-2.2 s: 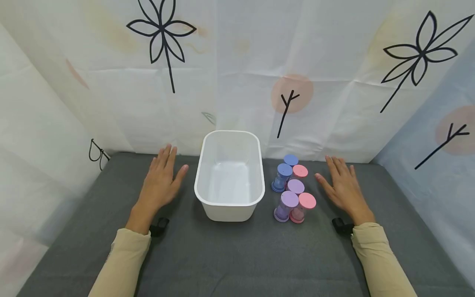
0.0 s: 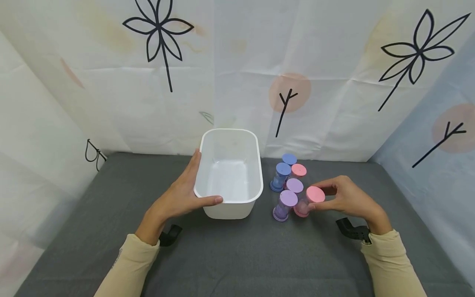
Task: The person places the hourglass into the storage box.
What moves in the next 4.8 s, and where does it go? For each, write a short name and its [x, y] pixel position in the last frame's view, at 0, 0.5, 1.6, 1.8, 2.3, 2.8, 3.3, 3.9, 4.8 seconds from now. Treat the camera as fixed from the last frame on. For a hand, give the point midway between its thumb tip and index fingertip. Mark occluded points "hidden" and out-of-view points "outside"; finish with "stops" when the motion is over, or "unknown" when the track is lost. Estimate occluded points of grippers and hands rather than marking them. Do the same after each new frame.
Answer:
pink hourglass: [309, 202] [320, 174] [220, 137] [217, 141] [218, 149] [218, 157] stops
right hand: [308, 201] [321, 172] [214, 129] [211, 134] [211, 142] [213, 143] [214, 148] [215, 148] [217, 140]

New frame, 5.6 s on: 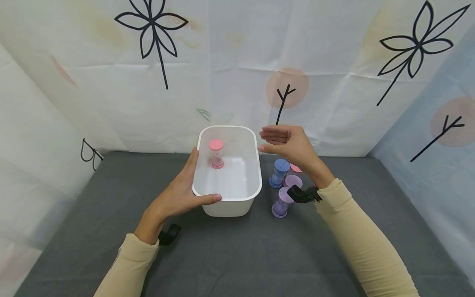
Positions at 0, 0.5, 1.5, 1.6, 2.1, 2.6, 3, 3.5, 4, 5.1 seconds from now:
pink hourglass: [295, 172] [295, 172] [295, 171] [294, 171] [296, 171] [309, 165] [314, 160] [280, 144] [228, 141] [214, 161]
right hand: [260, 139] [295, 161] [295, 165] [294, 165] [295, 166] [312, 157] [319, 150] [280, 132] [222, 126] [202, 151]

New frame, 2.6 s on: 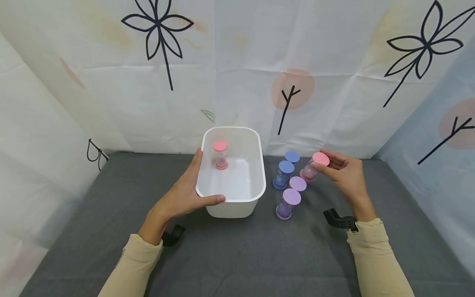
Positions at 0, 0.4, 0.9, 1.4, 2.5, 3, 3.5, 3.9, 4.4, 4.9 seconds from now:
pink hourglass: [314, 167] [320, 161] [285, 145] [232, 141] [218, 161] [221, 169] [220, 172] [221, 171] [221, 169] [220, 167]
right hand: [317, 158] [324, 151] [285, 132] [227, 127] [207, 152] [212, 160] [213, 163] [216, 166] stops

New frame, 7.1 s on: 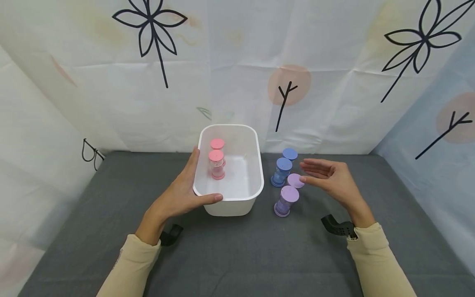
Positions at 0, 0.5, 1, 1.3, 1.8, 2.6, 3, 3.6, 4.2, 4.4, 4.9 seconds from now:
purple hourglass: [294, 186] [294, 186] [292, 185] [291, 185] [293, 184] [297, 182] [306, 176] [307, 168] [256, 154] [237, 155] [222, 169]
right hand: [302, 171] [299, 180] [297, 181] [293, 183] [295, 181] [298, 179] [308, 170] [313, 160] [253, 143] [231, 144] [212, 161]

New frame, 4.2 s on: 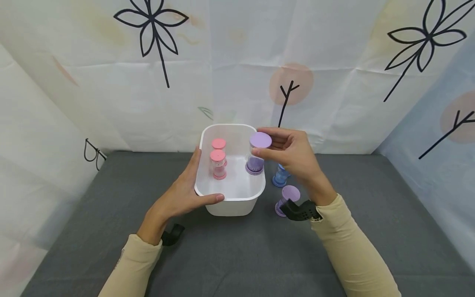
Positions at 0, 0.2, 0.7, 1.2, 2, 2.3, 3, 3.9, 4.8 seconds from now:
purple hourglass: [258, 154] [238, 155] [223, 169] [222, 178] [221, 182] [220, 181] [219, 180] stops
right hand: [254, 143] [233, 144] [213, 161] [212, 173] [216, 180] [216, 181] [215, 179] [215, 178] [218, 166]

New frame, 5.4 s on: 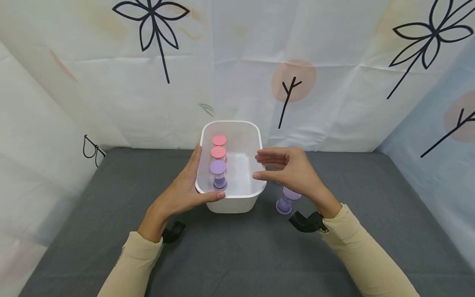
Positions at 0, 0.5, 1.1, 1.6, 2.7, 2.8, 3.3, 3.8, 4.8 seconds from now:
purple hourglass: [287, 200] [287, 200] [288, 197] [287, 199] [264, 163] [254, 162] [226, 181] [221, 185] [219, 189]
right hand: [255, 165] [283, 181] [288, 194] [287, 196] [275, 160] [260, 159] [218, 181] [217, 186] [223, 193]

